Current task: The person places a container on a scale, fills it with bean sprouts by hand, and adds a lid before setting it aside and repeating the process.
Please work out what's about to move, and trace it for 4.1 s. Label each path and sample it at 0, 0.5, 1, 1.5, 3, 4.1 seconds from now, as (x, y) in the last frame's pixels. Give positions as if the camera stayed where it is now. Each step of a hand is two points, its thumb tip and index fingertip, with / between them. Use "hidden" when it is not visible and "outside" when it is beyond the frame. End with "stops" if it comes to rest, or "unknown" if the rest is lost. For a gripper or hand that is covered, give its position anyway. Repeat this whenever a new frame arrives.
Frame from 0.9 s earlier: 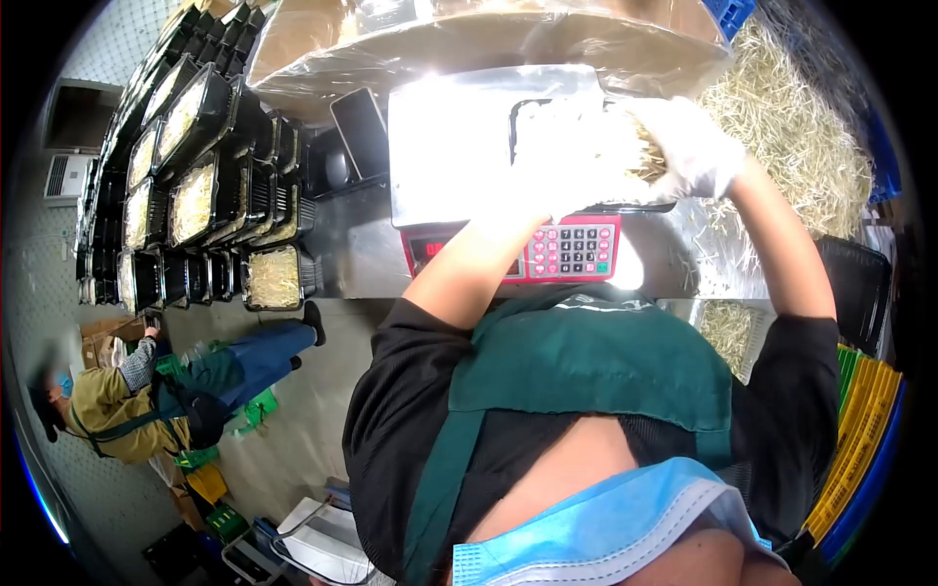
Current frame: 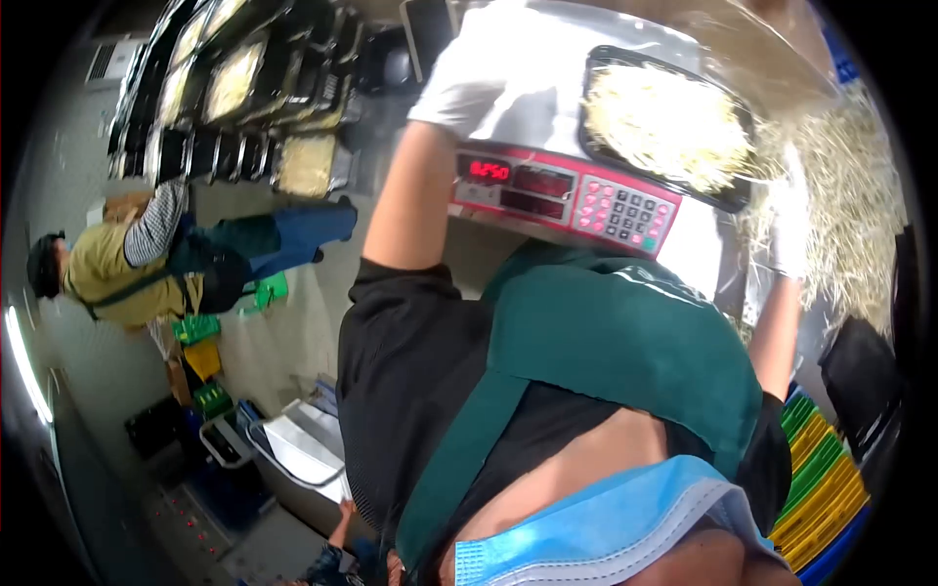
black plastic tray of bean sprouts: (668, 127) (609, 133) (590, 112) (668, 119) (655, 99) (653, 111)
left hand: (542, 57)/(540, 14) (642, 176)/(651, 115) (592, 148)/(590, 70) (594, 126)/(577, 64) (677, 156)/(654, 50) (590, 50)/(582, 12)
right hand: (772, 173)/(783, 144) (670, 116)/(653, 69) (769, 235)/(794, 210) (776, 196)/(804, 168) (633, 3)/outside (735, 80)/(726, 73)

